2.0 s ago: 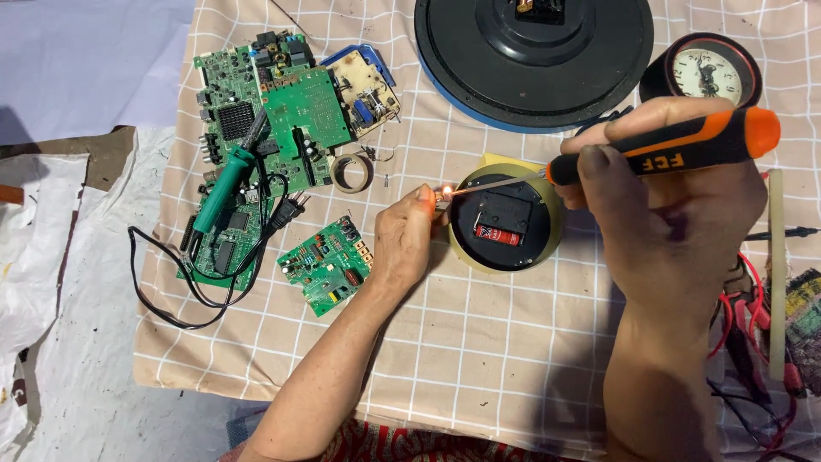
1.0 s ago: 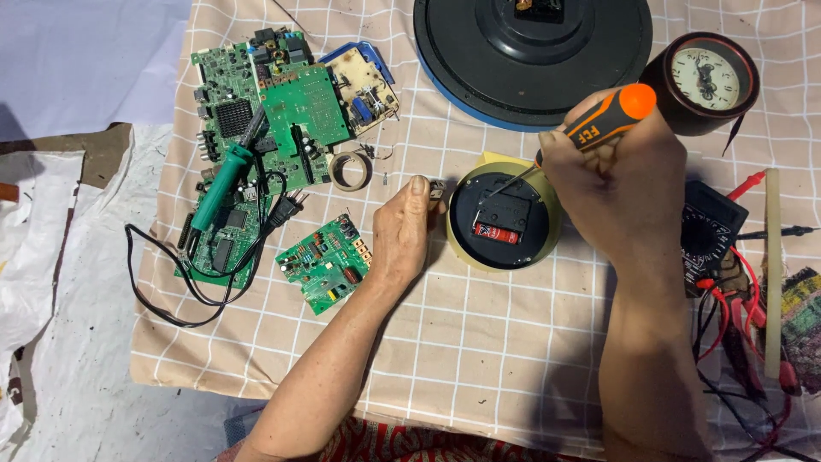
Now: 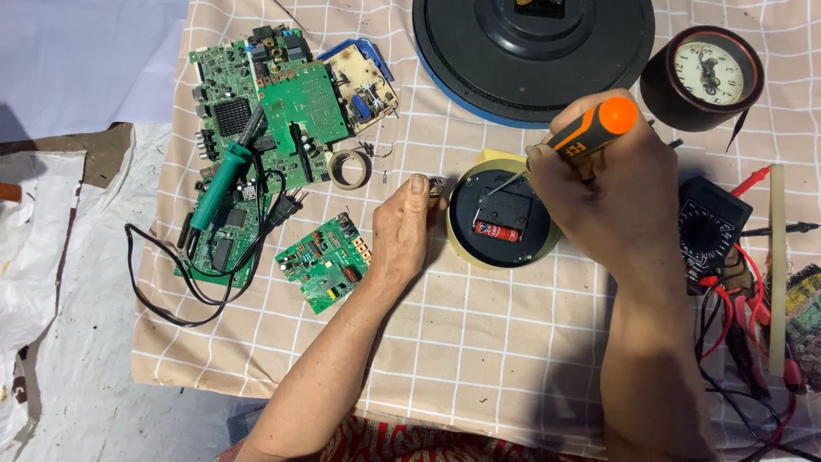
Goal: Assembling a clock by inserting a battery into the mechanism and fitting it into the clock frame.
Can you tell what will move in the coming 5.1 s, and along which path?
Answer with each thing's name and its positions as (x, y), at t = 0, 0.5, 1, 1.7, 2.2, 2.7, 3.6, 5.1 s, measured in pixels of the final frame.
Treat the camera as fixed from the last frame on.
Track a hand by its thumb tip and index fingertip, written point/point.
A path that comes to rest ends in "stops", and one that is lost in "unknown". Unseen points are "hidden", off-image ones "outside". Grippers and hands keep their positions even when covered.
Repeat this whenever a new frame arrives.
orange and black screwdriver: (558, 151) (554, 150) (551, 156) (568, 153) outside outside (605, 216) (712, 288)
orange lighter: (435, 190) (437, 191) (438, 191) (438, 190) (526, 251) (558, 265) (607, 286) (607, 286)
left hand: (418, 181)/(434, 218) (419, 182)/(442, 216) (420, 182)/(439, 216) (420, 184)/(424, 217) (525, 267)/(529, 242) (651, 322)/(652, 292) (443, 162)/(446, 159) (450, 166)/(451, 168)
right hand: (542, 153)/(562, 151) (561, 160)/(574, 114) (552, 170)/(567, 130) (541, 157)/(598, 135) outside outside (588, 190)/(641, 130) (737, 299)/(798, 339)

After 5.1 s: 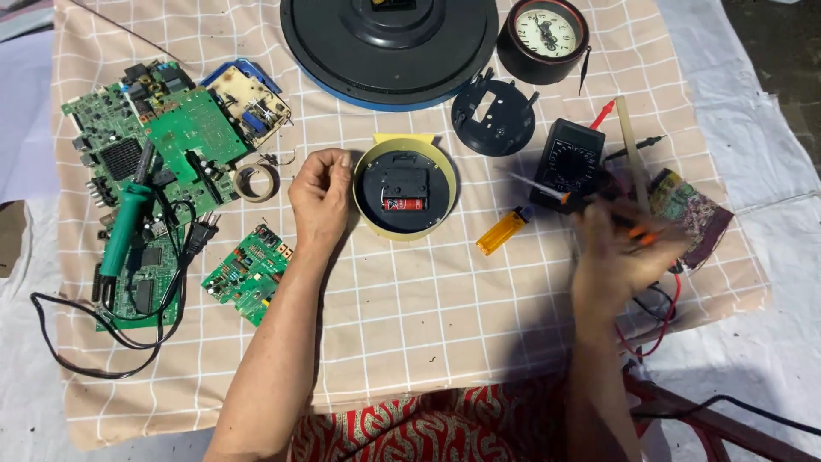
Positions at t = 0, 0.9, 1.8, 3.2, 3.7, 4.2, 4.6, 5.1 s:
orange and black screwdriver: (585, 208) (533, 224) (551, 234) stops
left hand: (346, 158)/(350, 160) (355, 159)/(356, 155) (352, 157)/(357, 156) (334, 175)/(317, 156) (340, 141)/(345, 137) (354, 153)/(364, 149) (359, 147)/(366, 145) (358, 144)/(369, 141)
right hand: (595, 208)/(641, 225) (499, 234)/(499, 228) (424, 213)/(436, 236) (538, 142)/(534, 154) (547, 139)/(538, 153) (631, 26)/(631, 49) (494, 117)/(510, 111) (471, 150)/(492, 122)

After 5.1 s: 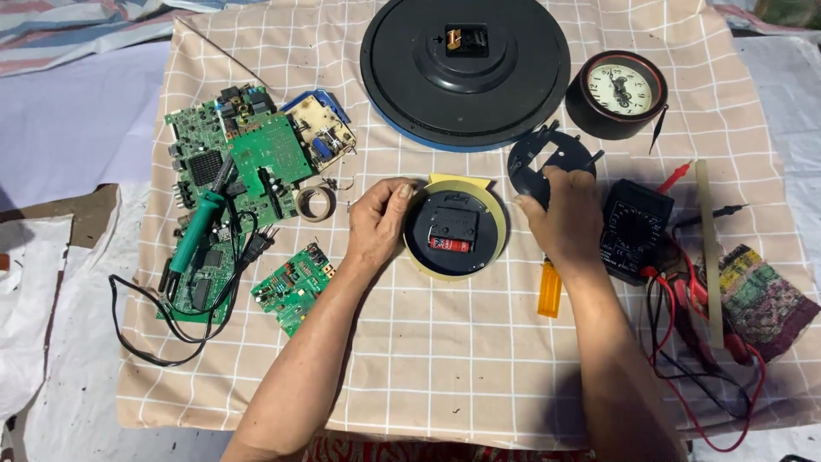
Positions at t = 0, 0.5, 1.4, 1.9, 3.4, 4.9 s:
black round clock back cover: (550, 167) (551, 165) (552, 165) (552, 167) (567, 152) (501, 192)
left hand: (410, 182)/(420, 179) (408, 181)/(419, 182) (408, 182)/(419, 184) (408, 182)/(418, 184) (407, 197)/(402, 182) (383, 193)/(393, 178)
right hand: (521, 196)/(547, 171) (511, 193)/(544, 156) (526, 184)/(546, 159) (514, 179)/(518, 168) (617, 164)/(619, 157) (529, 184)/(534, 173)

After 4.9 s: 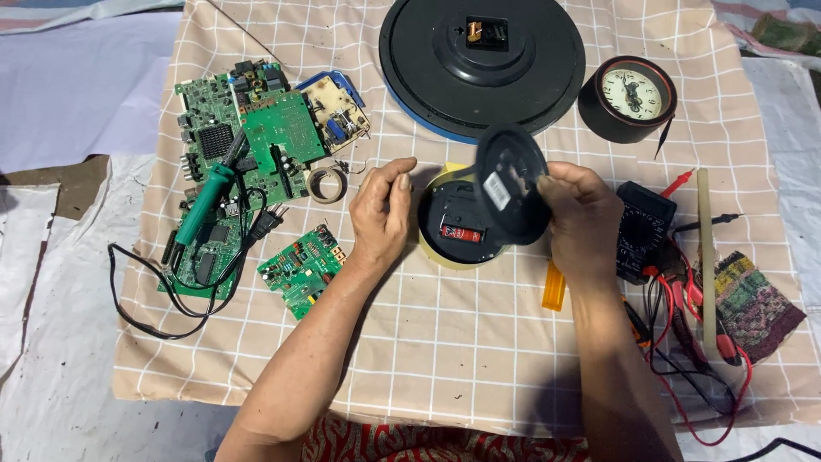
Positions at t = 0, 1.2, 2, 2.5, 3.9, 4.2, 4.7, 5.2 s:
black round clock back cover: (513, 184) (473, 206) (535, 160) (485, 208) (477, 216) stops
left hand: (401, 176)/(411, 162) (406, 171)/(421, 167) (434, 186)/(432, 170) (436, 185)/(446, 171) (436, 190)/(436, 172) (432, 190)/(435, 170) (437, 194)/(437, 172) (442, 192)/(447, 169)
right hand: (542, 178)/(547, 168) (513, 195)/(520, 181) (561, 169)/(572, 158) (523, 189)/(532, 168) (515, 194)/(520, 176) (512, 193)/(518, 176) (507, 194)/(513, 174) (501, 189)/(510, 178)

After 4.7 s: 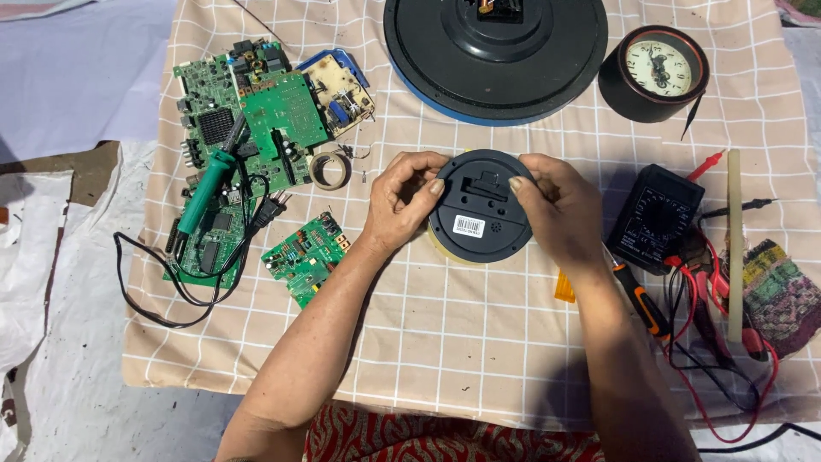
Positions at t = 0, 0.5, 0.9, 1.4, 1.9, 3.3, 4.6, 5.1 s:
black round clock back cover: (481, 205) (482, 206) (484, 206) (485, 208) (484, 207) (480, 216) (477, 217) (495, 176)
right hand: (518, 180)/(525, 158) (512, 175)/(522, 163) (521, 173)/(532, 172) (517, 175)/(527, 175) (516, 173)/(525, 166) (510, 176)/(518, 173) (514, 180)/(520, 183) (544, 164)/(552, 174)

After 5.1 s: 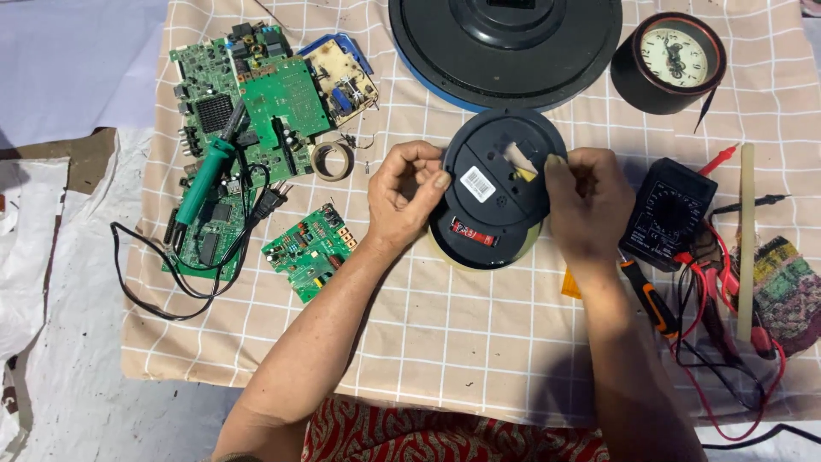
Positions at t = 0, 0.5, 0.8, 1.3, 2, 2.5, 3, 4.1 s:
black round clock back cover: (504, 168) (539, 128) (500, 153) (481, 204) (485, 213) (485, 213) (481, 213) (479, 215)
left hand: (445, 172)/(436, 151) (467, 191)/(439, 145) (451, 170)/(434, 146) (446, 169)/(444, 145) (448, 170)/(451, 159) (454, 175)/(463, 165) (453, 179)/(462, 157) (447, 177)/(443, 168)
right hand: (555, 156)/(563, 167) (560, 161)/(586, 153) (526, 181)/(547, 174) (528, 182)/(541, 156) (527, 190)/(531, 182) (525, 193)/(527, 187) (517, 201)/(522, 170) (504, 191)/(506, 179)

